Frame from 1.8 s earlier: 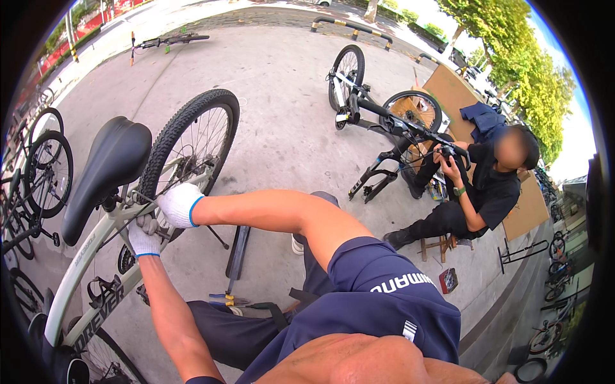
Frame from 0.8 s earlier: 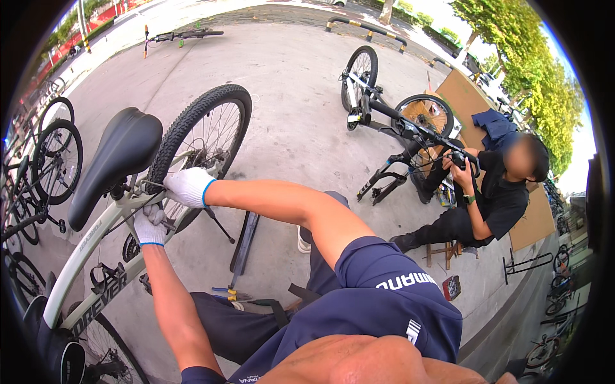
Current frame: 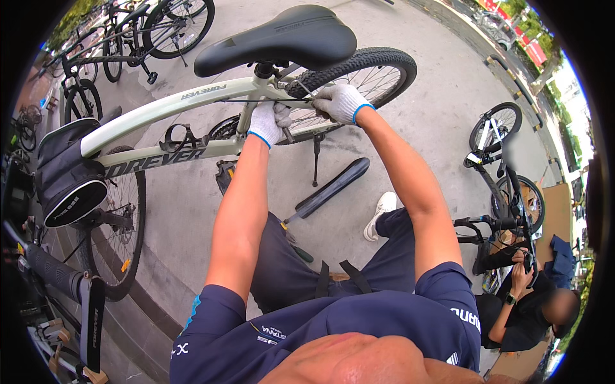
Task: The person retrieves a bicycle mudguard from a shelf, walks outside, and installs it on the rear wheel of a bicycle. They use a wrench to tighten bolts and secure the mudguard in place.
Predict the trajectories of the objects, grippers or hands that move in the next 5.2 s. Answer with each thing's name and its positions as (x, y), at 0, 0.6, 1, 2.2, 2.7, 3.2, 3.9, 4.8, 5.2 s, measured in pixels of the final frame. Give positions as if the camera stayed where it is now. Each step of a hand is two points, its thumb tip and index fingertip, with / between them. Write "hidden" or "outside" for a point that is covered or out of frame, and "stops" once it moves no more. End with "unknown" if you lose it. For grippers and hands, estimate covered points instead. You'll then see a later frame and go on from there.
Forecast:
silver hex key: (309, 93) (301, 107) (287, 96) (294, 92) (287, 91) (287, 93) (305, 93) (303, 107) (292, 103)
dark metal socket wrench: (286, 132) (287, 132) (271, 125) (284, 130) (276, 128) (274, 123) (287, 129) stops
right hand: (316, 101)/(320, 109) (297, 102)/(293, 109) (280, 106)/(275, 113) (294, 92)/(286, 102) (284, 99)/(278, 109) (286, 106)/(276, 116) (314, 107)/(318, 103) (297, 100)/(298, 111) (288, 97)/(283, 109)

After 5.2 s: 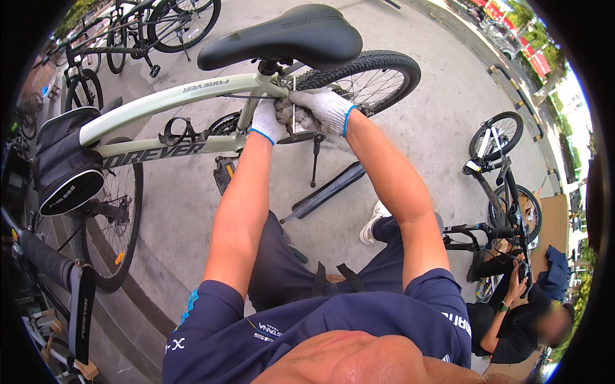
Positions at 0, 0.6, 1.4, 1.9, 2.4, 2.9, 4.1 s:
silver hex key: (294, 102) (307, 92) (307, 103) (298, 102) (307, 91) (314, 93) (298, 92)
right hand: (290, 96)/(285, 107) (323, 109)/(326, 107) (305, 103)/(307, 115) (294, 97)/(288, 106) (312, 106)/(318, 101) (313, 105)/(317, 113) (300, 108)/(306, 112)

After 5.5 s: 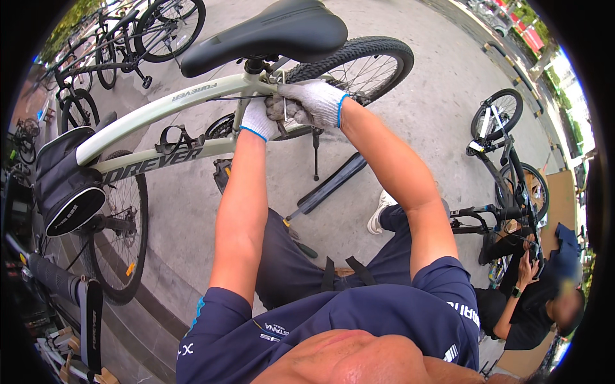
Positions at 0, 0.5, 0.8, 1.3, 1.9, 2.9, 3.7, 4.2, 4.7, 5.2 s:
silver hex key: (284, 96) (297, 95) (298, 84) (318, 87) (319, 96) hidden (317, 119) (313, 122) stops
left hand: (266, 86)/(272, 92) (266, 85)/(269, 93) (263, 86)/(265, 94) (254, 88)/(260, 90) (261, 96)/(262, 98) (262, 110)/(265, 107) (267, 108)/(264, 101) (269, 112)/(267, 105) (270, 109)/(266, 103) (268, 111)/(261, 103)
right hand: (280, 88)/(274, 103) (298, 100)/(303, 106) (306, 93)/(312, 93) (322, 101)/(324, 103) (322, 106)/(316, 100) (303, 95)/(301, 99) (295, 94)/(296, 108) (292, 98)/(292, 110) stops

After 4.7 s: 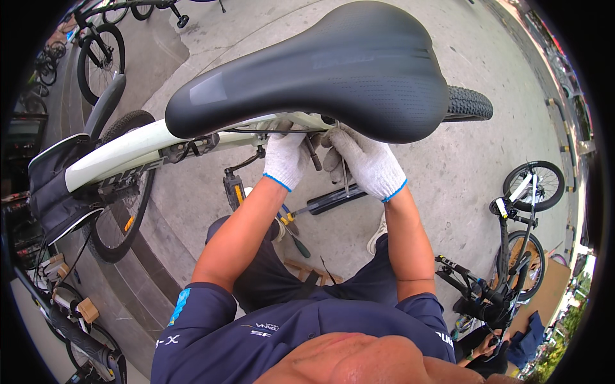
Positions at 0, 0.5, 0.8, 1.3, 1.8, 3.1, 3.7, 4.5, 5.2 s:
silver hex key: (344, 169) (344, 171) (341, 167) (336, 136) (331, 108) (316, 101) stops
dark metal socket wrench: (312, 153) (310, 153) (311, 157) (281, 165) (288, 140) (295, 129) (295, 129) (289, 134) (288, 120)
left hand: (305, 122)/(302, 112) (302, 122)/(297, 107) (301, 125)/(299, 112) (281, 117)/(287, 125) (280, 98)/(290, 103) (289, 93)/(288, 103) (285, 87)/(289, 98) (286, 97)/(289, 102) (282, 87)/(295, 82)
right hand: (335, 129)/(329, 147) (335, 130)/(327, 142) (333, 134)/(327, 139) (345, 124)/(344, 117) (333, 121)/(340, 123) (318, 112)/(317, 98) stops

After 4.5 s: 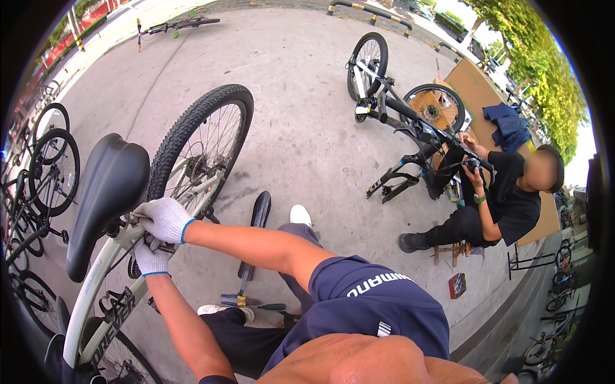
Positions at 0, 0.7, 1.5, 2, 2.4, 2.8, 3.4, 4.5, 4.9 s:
dark metal socket wrench: (163, 249) (156, 242) (154, 240) hidden hidden hidden (166, 241) (174, 242) (176, 245)
left hand: (140, 229)/(143, 231) (133, 226)/(137, 216) (134, 226)/(140, 216) (134, 228)/(138, 220) (134, 229)/(139, 220) (135, 230)/(139, 222) (143, 231)/(144, 222) (155, 228)/(153, 225) (154, 229)/(152, 227)

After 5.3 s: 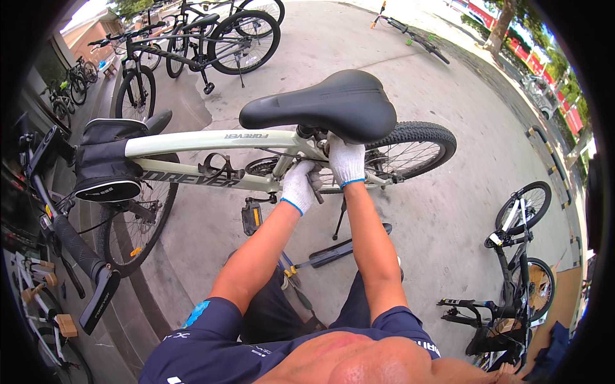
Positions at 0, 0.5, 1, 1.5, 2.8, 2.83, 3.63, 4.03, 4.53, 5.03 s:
silver hex key: hidden hidden (364, 170) hidden (383, 203) (387, 207) (398, 219) (387, 230) (391, 224) (385, 237)
dark metal socket wrench: (315, 190) (317, 187) (319, 181) (324, 184) (317, 181) (317, 185) (330, 222) (314, 227) (324, 238) (316, 232)
left hand: (310, 162)/(313, 164) (310, 161)/(312, 162) (311, 158)/(314, 157) (322, 156)/(323, 154) (315, 147)/(315, 154) (312, 147)/(314, 158) (334, 178)/(343, 195) (319, 202)/(327, 199) (330, 234)/(337, 220) (324, 216)/(329, 204)
right hand: (330, 132)/(330, 131) (324, 140)/(326, 133) (367, 127)/(364, 129) (334, 157)/(334, 143) (380, 178)/(373, 159) (399, 183)/(385, 162) (425, 187)/(402, 177) (396, 196)/(376, 195) (406, 185)/(386, 187) (381, 196)/(368, 198)

